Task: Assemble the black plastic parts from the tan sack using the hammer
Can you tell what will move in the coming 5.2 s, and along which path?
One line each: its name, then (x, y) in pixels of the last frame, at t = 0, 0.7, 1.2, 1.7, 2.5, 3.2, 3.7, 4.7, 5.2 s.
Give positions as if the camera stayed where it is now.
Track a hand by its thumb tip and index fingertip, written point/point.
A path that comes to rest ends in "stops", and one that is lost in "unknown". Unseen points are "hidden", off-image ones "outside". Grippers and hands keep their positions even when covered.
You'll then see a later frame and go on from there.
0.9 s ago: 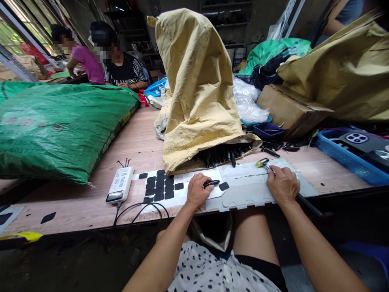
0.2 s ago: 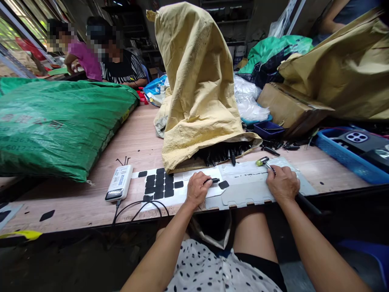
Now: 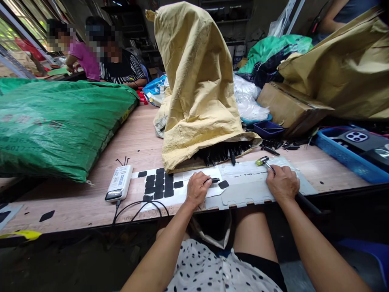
small hammer with yellow tip and black handle: (288, 186) (288, 186) (288, 185) (289, 185) (282, 183) (245, 206) (265, 197) (284, 182) (283, 182)
black plastic part: (210, 181) (224, 231) hidden hidden hidden hidden hidden hidden hidden
black plastic part: (233, 157) (233, 157) (233, 157) (234, 157) (214, 186) (212, 186) (215, 185) (214, 182) (225, 232)
left hand: (210, 180)/(213, 181) (223, 232)/(225, 230) (242, 197)/(236, 191) (236, 161)/(233, 163) (214, 189)/(211, 185) (215, 189)/(211, 186) (213, 189)/(211, 183) (212, 183)/(212, 184) (221, 232)/(222, 229)
right hand: (270, 169)/(272, 167) (270, 169)/(272, 167) (270, 170)/(272, 167) (270, 170)/(272, 167) (269, 168)/(268, 165) (229, 192)/(220, 182) (248, 178)/(245, 171) (265, 166)/(265, 162) (265, 167)/(266, 163)

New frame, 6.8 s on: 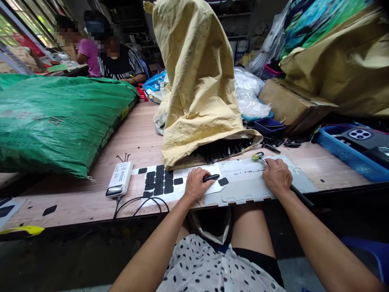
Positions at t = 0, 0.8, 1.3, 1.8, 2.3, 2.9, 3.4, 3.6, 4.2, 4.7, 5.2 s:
small hammer with yellow tip and black handle: (283, 179) (241, 196) (256, 187) (276, 180) stops
left hand: (213, 181)/(211, 177) (211, 180)/(211, 176) (210, 181)/(210, 177) (208, 177)/(210, 174) (207, 175)/(211, 175) (206, 173)/(211, 173) stops
right hand: (266, 163)/(265, 160) (224, 182)/(218, 175) (240, 173)/(236, 165) (257, 166)/(256, 161) stops

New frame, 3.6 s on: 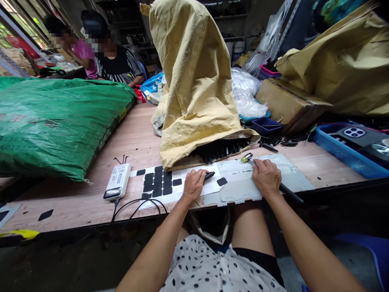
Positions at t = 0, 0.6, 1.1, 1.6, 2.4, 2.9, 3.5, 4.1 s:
black plastic part: (207, 176) (207, 176) (208, 176) (207, 176) (208, 176) (213, 221) hidden hidden
left hand: (204, 173)/(209, 173) (204, 172)/(209, 173) (205, 172)/(209, 174) (204, 172)/(209, 173) (205, 172)/(209, 172) (213, 225)/(215, 222) unknown

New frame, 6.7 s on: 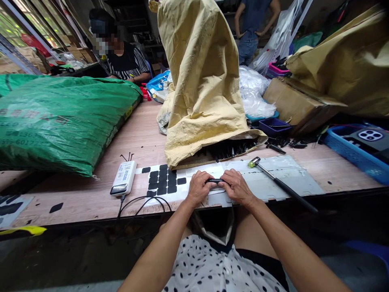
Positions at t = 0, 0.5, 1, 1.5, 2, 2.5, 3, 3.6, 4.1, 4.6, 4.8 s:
black plastic part: (215, 180) (216, 180) (214, 181) (216, 180) (217, 181) (217, 179) (218, 181) (230, 223) hidden hidden hidden
black plastic part: hidden hidden hidden hidden hidden hidden hidden hidden hidden (209, 161) (211, 177)
left hand: (215, 183)/(214, 182) (217, 183)/(215, 179) (215, 183)/(215, 181) (215, 182)/(215, 178) (216, 183)/(215, 180) (215, 184)/(216, 178) (217, 185)/(217, 181) (227, 223)/(228, 221) (222, 182)/(220, 186) (212, 165)/(210, 164) (212, 179)/(210, 176)
right hand: (219, 181)/(222, 185) (218, 183)/(219, 181) (220, 181)/(221, 184) (219, 185)/(219, 180) (221, 184)/(220, 180) (220, 182)/(221, 180) (219, 184)/(220, 185) (228, 175)/(225, 177) (235, 173)/(232, 174) (268, 174)/(270, 174) (261, 175)/(261, 177)

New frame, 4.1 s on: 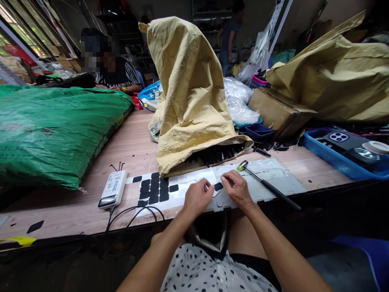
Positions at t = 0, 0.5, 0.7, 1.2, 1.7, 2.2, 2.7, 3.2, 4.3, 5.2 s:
small hammer with yellow tip and black handle: (269, 186) (270, 186) (263, 189) (234, 202) (238, 203) (266, 181) (263, 177) (263, 178) (263, 177) (233, 196)
black plastic part: hidden (201, 167) (203, 183) (203, 185) (203, 184) (204, 185) (204, 183) (216, 231) hidden hidden
black plastic part: hidden hidden hidden hidden hidden hidden hidden hidden (217, 165) (203, 183)
left hand: (213, 187)/(212, 192) (203, 171)/(202, 170) (205, 185)/(203, 182) (204, 187)/(205, 183) (204, 187)/(204, 183) (205, 188)/(204, 182) (204, 185)/(204, 183) (214, 232)/(216, 232) (215, 170)/(215, 167) (204, 187)/(205, 183)
right hand: (225, 178)/(223, 179) (256, 177)/(259, 177) (250, 178)/(250, 180) (221, 192)/(215, 184) (226, 191)/(221, 185) (253, 171)/(251, 168) (250, 170)/(249, 167) (250, 170)/(249, 167) (249, 170)/(249, 167) (221, 189)/(213, 182)

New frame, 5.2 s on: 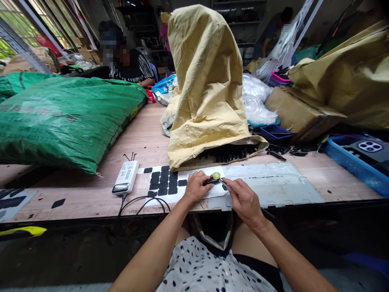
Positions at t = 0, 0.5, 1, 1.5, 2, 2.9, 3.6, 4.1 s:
small hammer with yellow tip and black handle: (244, 197) (251, 196) (270, 184) stops
black plastic part: (211, 181) (212, 182) (213, 181) (213, 181) (220, 227) hidden hidden hidden
left hand: (212, 184)/(214, 181) (212, 185)/(213, 180) (210, 184)/(213, 180) (210, 184)/(212, 181) (220, 232)/(223, 228) (197, 132)/(199, 128) (209, 141)/(207, 139) (212, 151)/(211, 148)
right hand: (230, 188)/(222, 180) (237, 186)/(231, 178) (255, 176)/(251, 172) stops

